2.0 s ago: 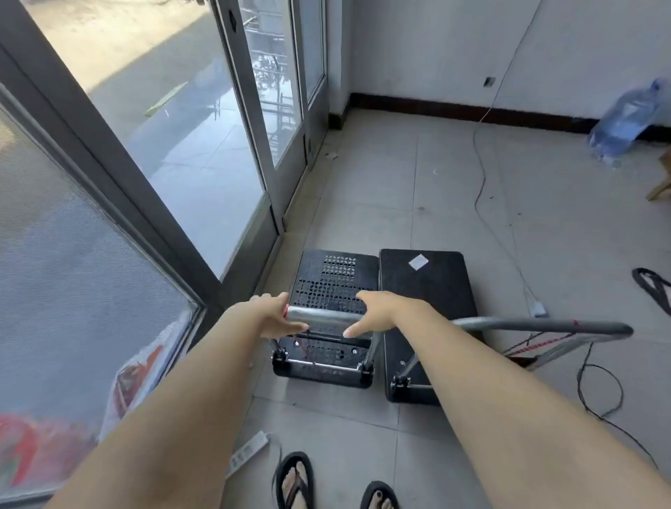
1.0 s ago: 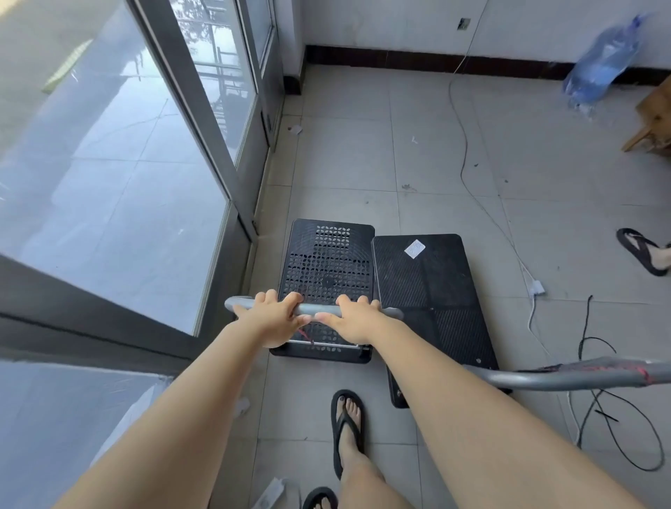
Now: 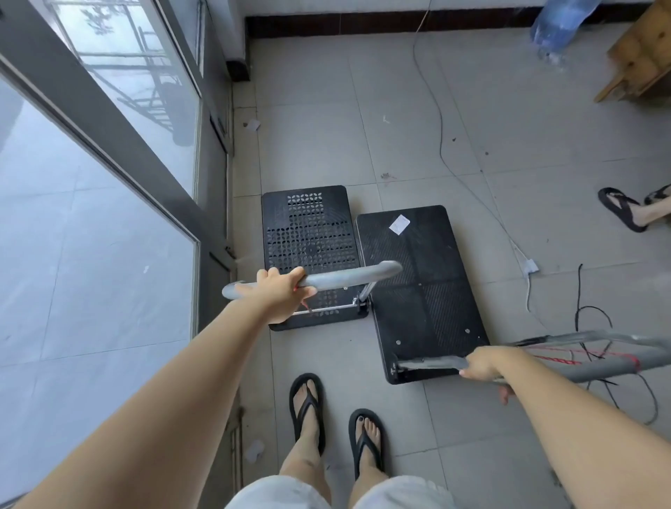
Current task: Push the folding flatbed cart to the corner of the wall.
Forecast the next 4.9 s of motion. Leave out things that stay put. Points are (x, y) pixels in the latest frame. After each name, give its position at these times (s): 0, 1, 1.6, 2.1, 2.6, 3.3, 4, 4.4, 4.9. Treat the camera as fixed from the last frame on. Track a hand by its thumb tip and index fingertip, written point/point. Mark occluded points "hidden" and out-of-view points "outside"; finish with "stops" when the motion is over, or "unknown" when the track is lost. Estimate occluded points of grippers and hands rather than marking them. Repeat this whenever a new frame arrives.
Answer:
black perforated flatbed cart: (312, 253) (308, 244) (304, 200) (302, 162) (292, 112) (287, 62) (276, 32) (277, 37) (284, 42)
left hand: (310, 285)/(295, 292) (305, 263)/(291, 270) (299, 189)/(287, 200) (294, 120)/(286, 131) (277, 43)/(271, 55) outside outside outside outside
right hand: (464, 368)/(477, 358) (371, 221)/(379, 208) (299, 187)/(315, 195) (298, 115)/(310, 126) (280, 37)/(294, 51) outside outside outside outside

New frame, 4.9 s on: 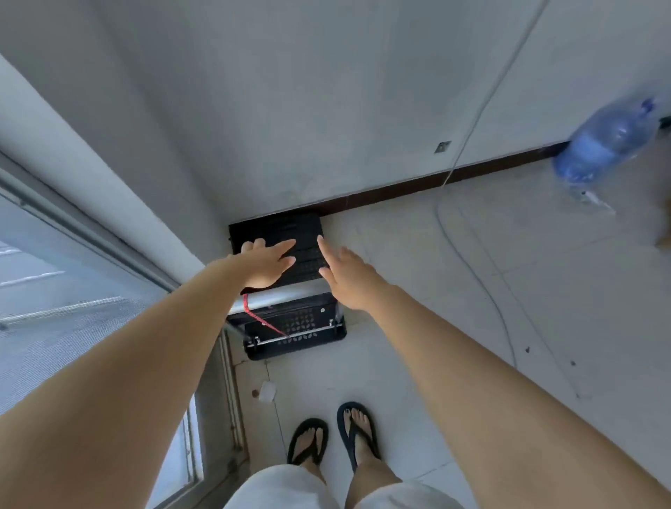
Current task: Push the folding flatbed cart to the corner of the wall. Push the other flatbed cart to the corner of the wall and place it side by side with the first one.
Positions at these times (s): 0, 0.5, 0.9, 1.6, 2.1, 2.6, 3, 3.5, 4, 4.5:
left hand: (299, 256)/(297, 237) (638, 499)/(663, 438) outside unknown
right hand: (330, 272)/(331, 240) outside outside unknown

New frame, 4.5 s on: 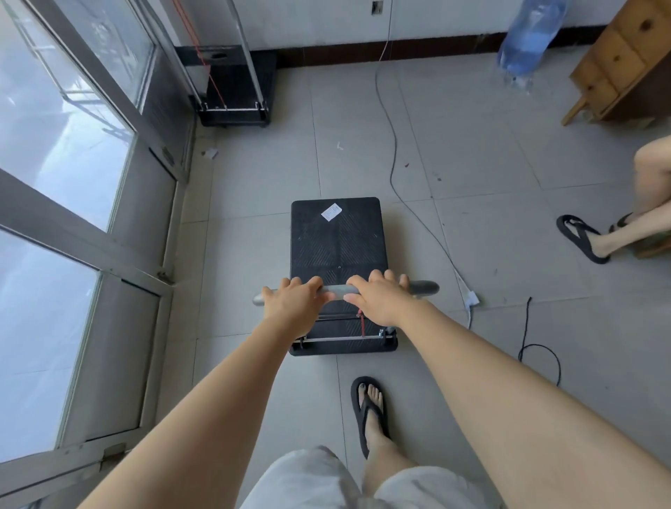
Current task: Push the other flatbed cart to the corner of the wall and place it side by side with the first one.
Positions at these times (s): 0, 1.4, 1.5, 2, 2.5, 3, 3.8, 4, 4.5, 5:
black perforated flatbed cart: (237, 90) (237, 90) (237, 90) (237, 90) (237, 90) (237, 90) (237, 90) (237, 90) outside outside
black flatbed cart with white sticker: (340, 269) (318, 135) (317, 130) (312, 98) (311, 76) stops
left hand: (328, 292)/(313, 293) (297, 30)/(292, 42) (294, 19)/(290, 31) outside outside outside outside outside outside outside
right hand: (349, 292)/(354, 286) (312, 28)/(315, 37) (309, 17)/(312, 27) outside outside outside outside outside outside outside

